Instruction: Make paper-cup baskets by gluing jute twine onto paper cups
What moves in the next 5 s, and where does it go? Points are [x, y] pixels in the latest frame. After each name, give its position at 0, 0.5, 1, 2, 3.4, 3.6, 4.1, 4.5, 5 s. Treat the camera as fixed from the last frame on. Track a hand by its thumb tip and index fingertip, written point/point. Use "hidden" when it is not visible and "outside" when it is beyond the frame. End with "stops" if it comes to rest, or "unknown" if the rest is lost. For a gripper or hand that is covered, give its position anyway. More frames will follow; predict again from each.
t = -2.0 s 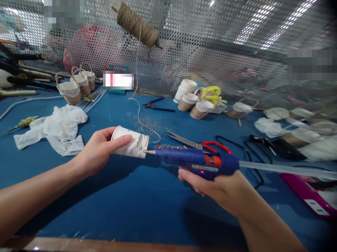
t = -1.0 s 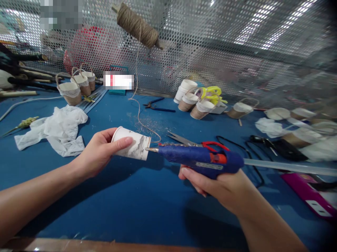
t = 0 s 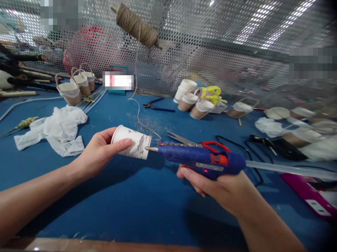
white printed paper cup: [132, 143] [132, 144] [132, 144] [135, 139] [134, 138] [138, 140] [139, 157] [142, 157] [145, 161]
blue hot glue gun: [202, 159] [199, 158] [199, 158] [205, 144] [188, 124] [192, 128] stops
left hand: [132, 140]/[133, 136] [132, 140]/[132, 137] [132, 141]/[133, 137] [135, 149]/[136, 133] [130, 142]/[134, 134] [133, 148]/[138, 139] [144, 166]/[145, 156] [152, 154]/[147, 154] [152, 159]/[150, 158]
right hand: [182, 168]/[184, 176] [179, 169]/[181, 177] [179, 171]/[180, 175] [187, 155]/[184, 162] [187, 124]/[188, 127] [174, 126]/[170, 136] [149, 147]/[145, 146] [146, 147]/[144, 144] [146, 155]/[141, 150]

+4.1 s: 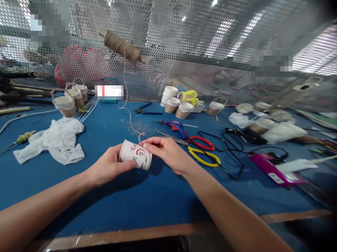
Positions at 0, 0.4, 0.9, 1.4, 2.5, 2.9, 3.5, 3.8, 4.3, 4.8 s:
white printed paper cup: [135, 155] [138, 154] [140, 158] [143, 160] [145, 157] [146, 156] [140, 153] [132, 148] [132, 150] [129, 151]
left hand: [140, 161]/[140, 154] [145, 150]/[142, 152] [146, 155]/[144, 156] [141, 140]/[136, 148] [73, 92]/[74, 90] [66, 94]/[67, 94] [143, 165]/[145, 158] [135, 157]/[136, 151] [136, 155]/[137, 149] [137, 152]/[137, 148]
right hand: [143, 146]/[140, 146] [140, 146]/[139, 144] [141, 152]/[136, 150] [141, 153]/[137, 148] [145, 150]/[140, 148] [146, 150]/[141, 149] [140, 150]/[137, 143] [179, 116]/[178, 122] [140, 143]/[136, 140] [146, 131]/[144, 132]

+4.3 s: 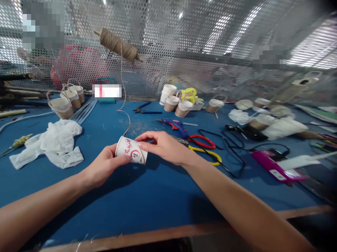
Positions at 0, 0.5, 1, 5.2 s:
white printed paper cup: [132, 151] [129, 153] [125, 148] [122, 146]
blue hot glue gun: [176, 127] [176, 127] [174, 124] [170, 151]
left hand: [135, 156]/[136, 150] [137, 154]/[136, 150] [134, 152]/[132, 150] [132, 143]/[127, 144]
right hand: [139, 144]/[135, 141] [145, 131]/[144, 132] [179, 131]/[182, 133] [162, 161]/[162, 162]

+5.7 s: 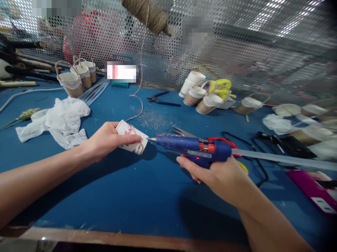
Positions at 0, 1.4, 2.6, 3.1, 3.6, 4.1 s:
blue hot glue gun: [194, 149] [202, 152] [204, 139] [200, 139] [195, 149] [191, 143]
jute twine strand: [139, 98] [141, 96] [142, 87] stops
right hand: [178, 159]/[183, 162] [183, 161]/[189, 167] [191, 150]/[184, 150] [186, 149]/[187, 154] [180, 158]/[178, 159] [179, 153]/[182, 159]

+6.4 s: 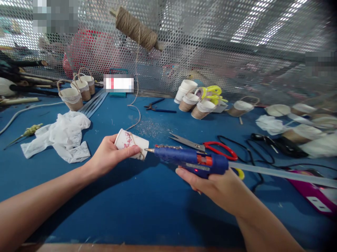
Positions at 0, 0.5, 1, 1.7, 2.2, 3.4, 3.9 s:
blue hot glue gun: [192, 160] [195, 162] [196, 162] [198, 158] stops
left hand: [141, 148]/[138, 144] [140, 149]/[137, 145] [140, 149]/[138, 145] [141, 151]/[138, 148] stops
right hand: [177, 170]/[188, 182] [179, 171]/[189, 181] [181, 173]/[190, 183] [180, 168]/[200, 186] [182, 170]/[198, 184] [184, 168]/[203, 185] [182, 168]/[201, 185]

